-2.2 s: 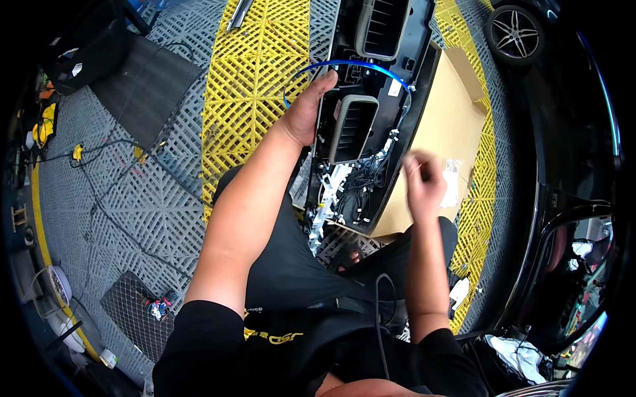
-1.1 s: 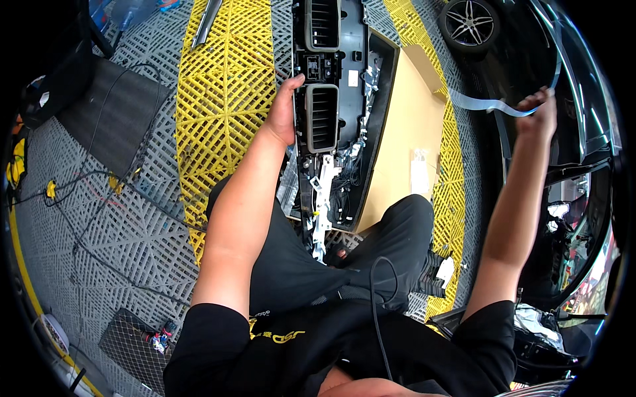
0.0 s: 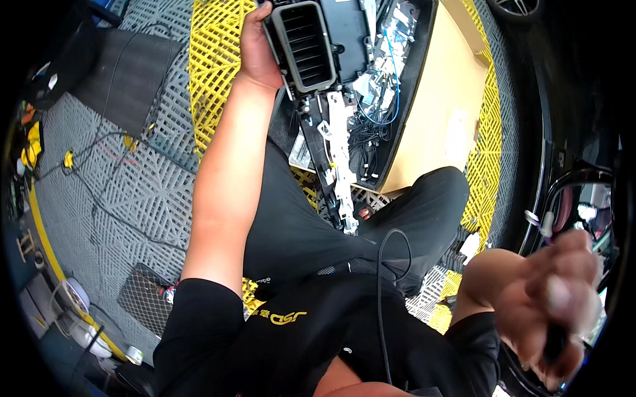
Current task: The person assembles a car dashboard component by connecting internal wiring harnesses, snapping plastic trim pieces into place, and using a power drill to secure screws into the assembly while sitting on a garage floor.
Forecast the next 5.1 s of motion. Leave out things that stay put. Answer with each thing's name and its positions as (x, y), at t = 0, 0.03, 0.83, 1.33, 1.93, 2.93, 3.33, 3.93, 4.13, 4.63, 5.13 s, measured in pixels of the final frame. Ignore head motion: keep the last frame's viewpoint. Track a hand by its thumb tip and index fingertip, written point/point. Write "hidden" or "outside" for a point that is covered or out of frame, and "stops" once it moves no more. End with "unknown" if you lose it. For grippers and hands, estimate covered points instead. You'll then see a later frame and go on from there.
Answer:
black dashboard air vent panel with white bracket: (313, 65) (314, 61) (317, 52) (325, 55) (332, 63) (324, 80) (324, 83) (322, 85) (319, 89) (318, 85) (318, 83)
short wire harness with white connectors: (549, 238) (535, 229) (370, 103) (356, 101) (347, 99) hidden hidden hidden (339, 97) (378, 120) (377, 126)
right hand: (475, 282)/(501, 276) (482, 259)/(512, 237) (360, 107)/(361, 95) (354, 105)/(349, 92) (351, 102)/(342, 95) (353, 102)/(336, 103) (356, 103)/(332, 107) (360, 108)/(334, 109) (359, 94)/(337, 90) (374, 126)/(370, 115) (350, 131)/(361, 115)

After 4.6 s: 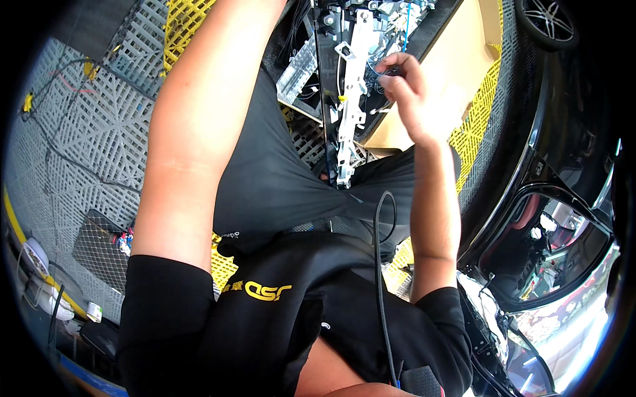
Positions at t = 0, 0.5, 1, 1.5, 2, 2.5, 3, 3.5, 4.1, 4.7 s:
black dashboard air vent panel with white bracket: (338, 15) (341, 12) (336, 16) (339, 18) (345, 1) outside (133, 86) (207, 283) (246, 380) (206, 360)
right hand: (385, 78)/(383, 65) (356, 76)/(371, 62) (346, 56)/(356, 42) (345, 61)/(355, 44) (365, 92)/(374, 79) (339, 113)/(352, 108) (409, 194)/(435, 182) (463, 297)/(487, 270) (383, 369)/(395, 366) (213, 369)/(195, 357)

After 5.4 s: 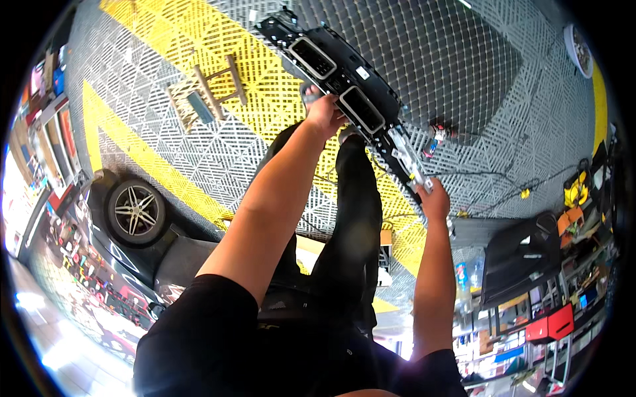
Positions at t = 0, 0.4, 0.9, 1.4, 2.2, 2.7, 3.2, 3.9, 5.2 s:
black dashboard air vent panel with white bracket: (370, 111) (385, 63) (393, 36) (391, 33) (390, 30) (390, 30) (394, 31) (392, 34) (398, 33)
red and black cordless drill: (437, 136) (437, 136) (437, 136) (437, 136) (464, 153) (483, 168) (449, 120) (452, 115) (440, 87)
long screwdriver bit: (472, 135) (472, 135) (472, 135) (472, 135) (472, 135) (503, 124) (427, 69) (420, 70) (422, 55)
left hand: (333, 94)/(344, 91) (356, 55)/(361, 53) (366, 35)/(370, 33) (367, 36)/(367, 37) (374, 67)/(371, 54) (370, 53)/(365, 41) (401, 44)/(406, 37) (406, 45)/(411, 40) (408, 43)/(411, 38)
right hand: (417, 185)/(430, 178) (441, 109)/(450, 103) (448, 63)/(455, 57) (445, 62)/(453, 58) (437, 142)/(446, 144) (469, 161)/(480, 160) (435, 131)/(444, 119) (444, 123)/(444, 117) (435, 102)/(445, 84)

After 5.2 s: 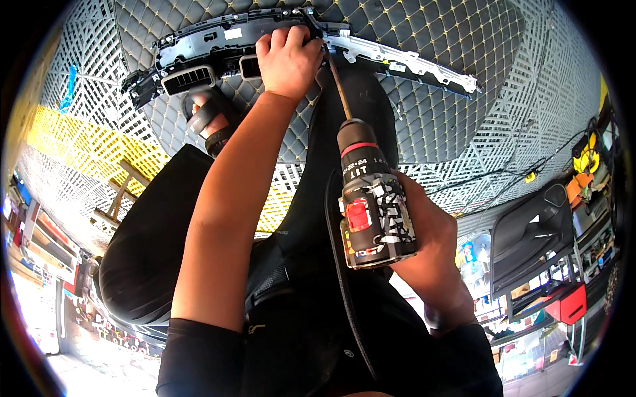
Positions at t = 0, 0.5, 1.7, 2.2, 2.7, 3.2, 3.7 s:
red and black cordless drill: (373, 203) (399, 231) (443, 179) (472, 188) (477, 199) (476, 200) (465, 211)
long screwdriver bit: (338, 84) (358, 101) hidden (394, 69) (371, 102) (367, 108) (355, 91)
left hand: (318, 52)/(319, 41) (320, 48)/(322, 43) (352, 59)/(353, 55) (328, 56)/(342, 48) (306, 84)/(329, 70) (299, 88)/(323, 73) (308, 63)/(327, 42)
right hand: (366, 229)/(389, 174) (372, 246)/(399, 196) (407, 191)/(419, 179) (440, 199)/(434, 183) (456, 224)/(433, 186) (452, 222)/(428, 187) (417, 225)/(399, 220)

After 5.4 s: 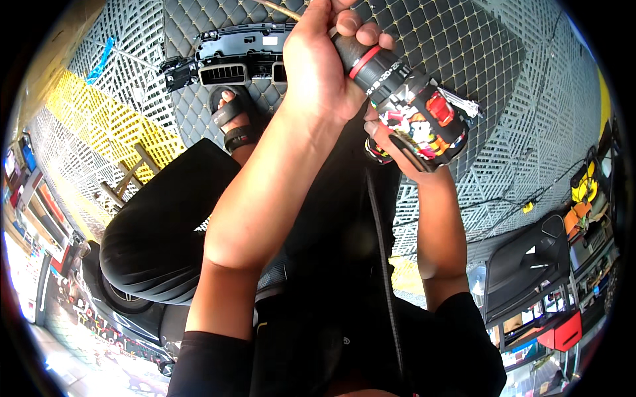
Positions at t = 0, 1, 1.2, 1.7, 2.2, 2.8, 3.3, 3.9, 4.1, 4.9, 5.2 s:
black dashboard air vent panel with white bracket: (290, 55) (290, 55) (290, 55) (290, 55) (312, 68) (332, 60) (365, 49) (365, 49) (365, 49) (333, 60) (326, 59)
red and black cordless drill: (412, 109) (448, 225) (442, 218) (445, 212) (435, 215) (456, 239) (464, 233) (465, 230) (467, 230) (465, 241) (463, 251)
long screwdriver bit: (275, 7) (423, 126) (412, 123) (412, 120) (409, 121) (436, 144) (440, 141) (441, 141) (441, 140) (441, 148) (443, 153)
left hand: outside (417, 108)/(426, 120) (412, 113)/(418, 117) (411, 110)/(417, 114) (378, 82)/(381, 78) (388, 83)/(390, 82) (392, 83)/(396, 80) (379, 43)/(383, 38) (388, 42)/(392, 36) (422, 101)/(424, 99) (425, 102)/(426, 98)
right hand: (371, 132)/(373, 106) (429, 233)/(445, 217) (420, 233)/(438, 212) (420, 227)/(444, 204) (418, 228)/(442, 201) (429, 249)/(439, 238) (440, 243)/(449, 231) (441, 240)/(450, 229) (444, 241)/(449, 231) (441, 251)/(450, 237) (442, 256)/(443, 244)

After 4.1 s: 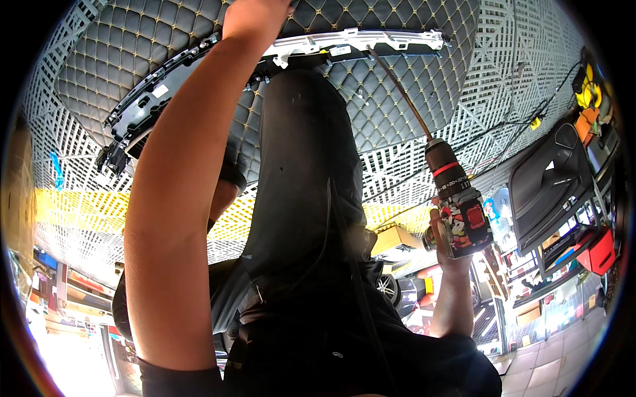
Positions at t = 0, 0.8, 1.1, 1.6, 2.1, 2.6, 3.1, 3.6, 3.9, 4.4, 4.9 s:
black dashboard air vent panel with white bracket: (204, 65) (217, 76) (213, 76) (238, 68) (228, 65) (227, 66) (229, 61) (226, 62) (227, 64) (225, 71) (201, 86)
red and black cordless drill: (460, 206) (461, 215) (462, 225) (476, 207) (495, 193) (499, 189) (529, 178) (502, 202) (405, 133) (398, 126) (398, 126)
long screwdriver bit: (403, 92) (407, 101) (413, 105) (439, 99) (466, 93) (467, 91) (476, 84) (484, 106) (449, 103) hidden hidden
left hand: (287, 4)/outside (366, 50)/(368, 45) (369, 50)/(370, 43) outside (313, 49)/(319, 29) (312, 48)/(319, 29) (310, 48)/(318, 30) (309, 48)/(316, 28) (311, 48)/(318, 26) (257, 84)/(260, 60) (204, 109)/(194, 84)
right hand: (437, 216)/(442, 203) (437, 228)/(446, 206) (440, 231)/(440, 214) (449, 210)/(453, 202) (465, 189)/(469, 190) (467, 185)/(472, 186) (499, 180)/(510, 171) (471, 200)/(481, 189) (394, 154)/(418, 135) (436, 46)/(444, 46) (442, 42)/(441, 35)

